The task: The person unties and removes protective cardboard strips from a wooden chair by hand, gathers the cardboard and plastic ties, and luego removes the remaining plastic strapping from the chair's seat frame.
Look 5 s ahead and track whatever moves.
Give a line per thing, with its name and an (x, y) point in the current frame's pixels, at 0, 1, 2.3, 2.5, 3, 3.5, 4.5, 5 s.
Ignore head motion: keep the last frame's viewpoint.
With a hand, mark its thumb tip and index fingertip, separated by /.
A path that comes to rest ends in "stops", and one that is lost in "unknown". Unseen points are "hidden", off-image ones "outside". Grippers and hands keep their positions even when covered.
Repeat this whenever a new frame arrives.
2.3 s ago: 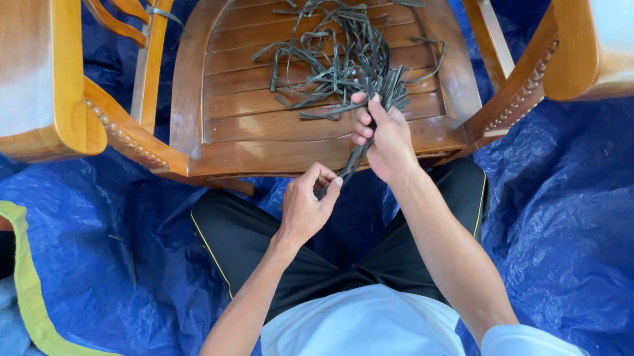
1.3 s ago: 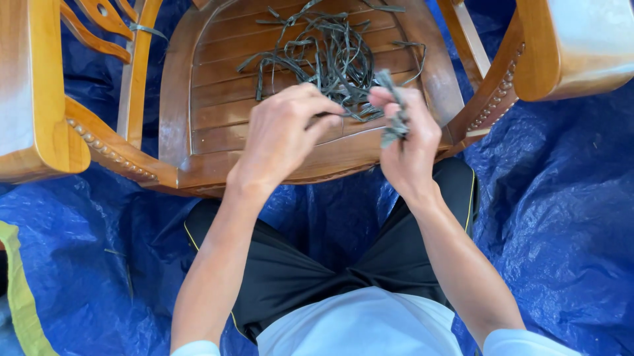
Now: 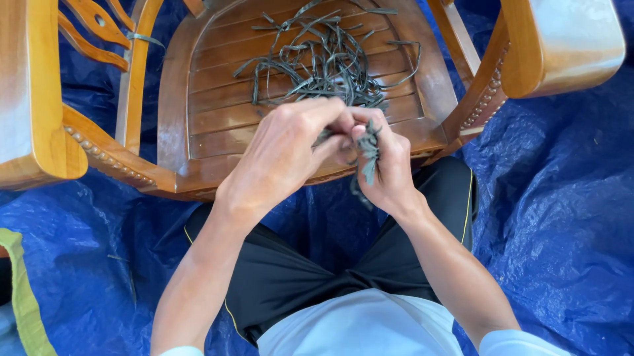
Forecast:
bundle of dark green plastic ties: (369, 150) (394, 131) (431, 134) (438, 134) (497, 165) (476, 176) (454, 148) (477, 152)
tangle of loose dark green plastic ties: (322, 64) (322, 64) (322, 64) (322, 64) (285, 60) (273, 62) stops
short green plastic tie: (376, 10) (376, 10) (376, 10) (376, 10) (376, 10) (376, 10) (376, 10) (352, 1)
left hand: (347, 141)/(343, 127) (338, 102)/(338, 99) (390, 140)/(398, 128) (381, 146)/(388, 133) (319, 108)/(324, 96) (340, 65)/(345, 61) (359, 14)/(361, 9) (395, 10)/outside
right hand: (354, 125)/(343, 116) (377, 109)/(353, 115) (431, 109)/(413, 117) (441, 113)/(424, 126) (528, 147)/(483, 160) (471, 153)/(450, 157) (443, 127)/(430, 145) (472, 132)/(458, 142)

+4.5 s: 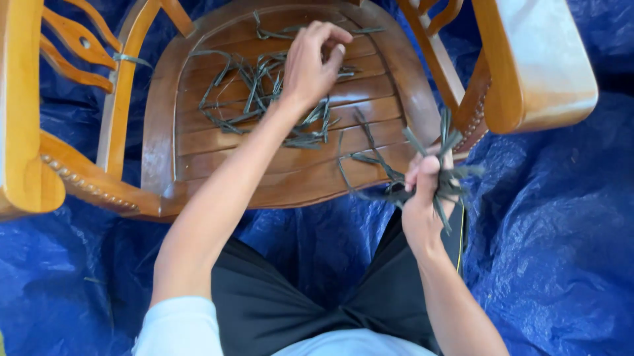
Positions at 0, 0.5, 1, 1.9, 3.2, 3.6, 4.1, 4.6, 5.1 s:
bundle of dark green plastic ties: (438, 180) (460, 185) (424, 153) (430, 134) (526, 235) (380, 147) (356, 124) (362, 122) (354, 117)
short green plastic tie: (363, 31) (340, 31) (367, 94) hidden hidden hidden hidden hidden hidden
left hand: (346, 47)/(348, 42) (381, 41)/(378, 13) (386, 133)/(401, 119) (353, 63)/(353, 24) (321, 92)/(319, 90) (303, 90)/(310, 87) (322, 117)/(326, 113) (327, 125)/(327, 128) (325, 123)/(326, 128)
right hand: (427, 160)/(415, 176) (454, 166)/(441, 174) (407, 144)/(407, 144) (411, 125)/(404, 127) (616, 244)/(539, 233) (366, 123)/(360, 127) (338, 92)/(330, 98) (358, 84)/(342, 96) (335, 107)/(339, 74)

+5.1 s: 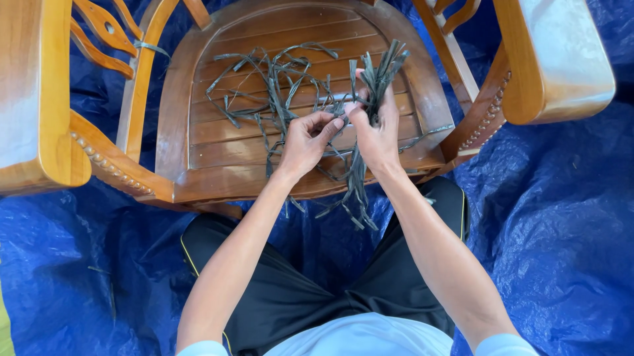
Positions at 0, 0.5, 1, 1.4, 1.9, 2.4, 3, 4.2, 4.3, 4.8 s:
bundle of dark green plastic ties: (371, 117) (400, 99) (478, 131) (488, 149) (502, 175) (515, 200) (444, 169) (409, 144) (401, 148) (403, 132)
left hand: (342, 122)/(342, 127) (339, 128)/(336, 122) (309, 120)/(308, 101) (464, 221)/(440, 105) (376, 238)/(371, 226) (351, 239)/(350, 237) (376, 124)/(377, 111) (349, 113)/(352, 96) (360, 133)/(367, 122) (394, 175)/(364, 122)
right hand: (354, 106)/(359, 74) (404, 72)/(389, 92) (524, 107)/(504, 113) unknown

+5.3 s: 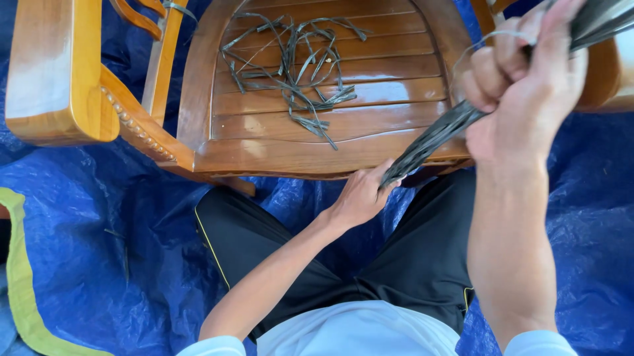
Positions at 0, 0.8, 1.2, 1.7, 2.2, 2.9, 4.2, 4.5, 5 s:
bundle of dark green plastic ties: (495, 89) (523, 144) (448, 126) (387, 121) (392, 123) (393, 120) (389, 118) (384, 108) (497, 105)
tangle of loose dark green plastic ties: (295, 69) (295, 69) (301, 66) (303, 56) stops
left hand: (395, 179)/(396, 170) (303, 103)/(305, 81) (303, 59)/(301, 53) (343, 90)/(345, 84) (355, 99)/(351, 80) (362, 109)/(360, 107) (351, 91)/(356, 79) (381, 77)/(373, 35) (352, 118)/(358, 92)
right hand: (577, 10)/(525, 62) (525, 133)/(519, 144) (449, 86)/(454, 113) (384, 81)/(372, 84) (376, 85)/(378, 93) (394, 78)/(384, 86) (384, 82)/(375, 89) (380, 76)/(365, 85) (573, 80)/(496, 95)

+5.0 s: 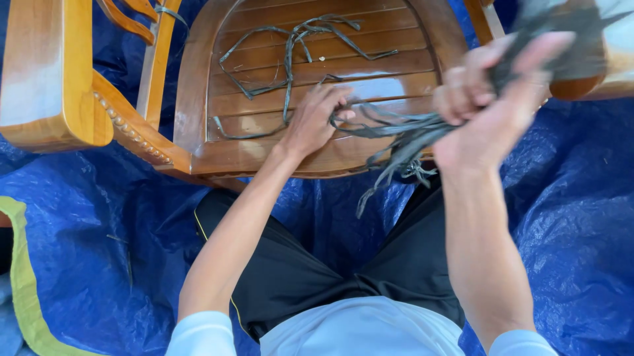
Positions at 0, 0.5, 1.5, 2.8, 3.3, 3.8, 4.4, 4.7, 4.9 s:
bundle of dark green plastic ties: (485, 94) (469, 100) (476, 105) (583, 272) (499, 216) (391, 172) (469, 140) (452, 132) (427, 120)
thin green plastic tie: hidden hidden hidden hidden (375, 220) (355, 223) hidden hidden hidden
long dark green plastic tie: (352, 44) (352, 44) (352, 44) (352, 44) (352, 44) (352, 44) (352, 44) (359, 53) (344, 77)
left hand: (346, 115)/(351, 88) (319, 85)/(314, 79) (301, 126)/(307, 112) (392, 224)/(391, 213) (373, 227)/(376, 218) (347, 241)/(360, 219) (367, 66)/(375, 40) (377, 58)/(377, 58) (409, 81)/(408, 73)
right hand: (559, 65)/(484, 84) (577, 87)/(462, 83) (493, 75)/(464, 102) outside (510, 197)/(510, 212) (398, 138)/(370, 142) (487, 106)/(454, 111) (455, 95)/(438, 102) (423, 93)/(416, 93)

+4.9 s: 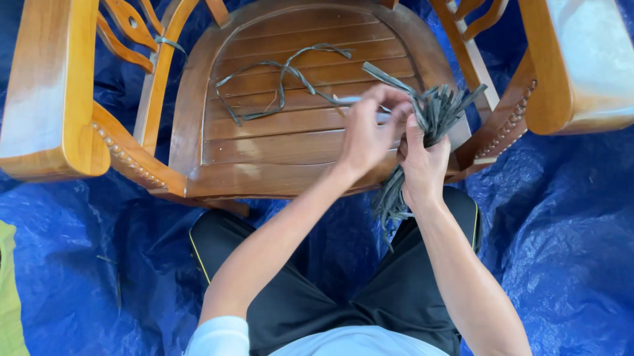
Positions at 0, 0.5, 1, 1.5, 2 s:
bundle of dark green plastic ties: (421, 143) (446, 147) (429, 138) (431, 142) (470, 137)
long dark green plastic tie: (342, 102) (384, 121) (346, 179) (361, 176) (380, 172)
bent dark green plastic tie: (226, 79) (226, 79) (347, 69) (398, 132) hidden
curved dark green plastic tie: (283, 72) (283, 72) (283, 72) (283, 72) (298, 55)
left hand: (403, 106)/(403, 99) (288, 91)/(314, 75) (353, 72)/(359, 50) (406, 132)/(402, 122) (323, 92)/(322, 64)
right hand: (417, 117)/(410, 118) (444, 121)/(436, 131) (418, 118)/(417, 117) (411, 127)/(412, 121) (465, 116)/(458, 120)

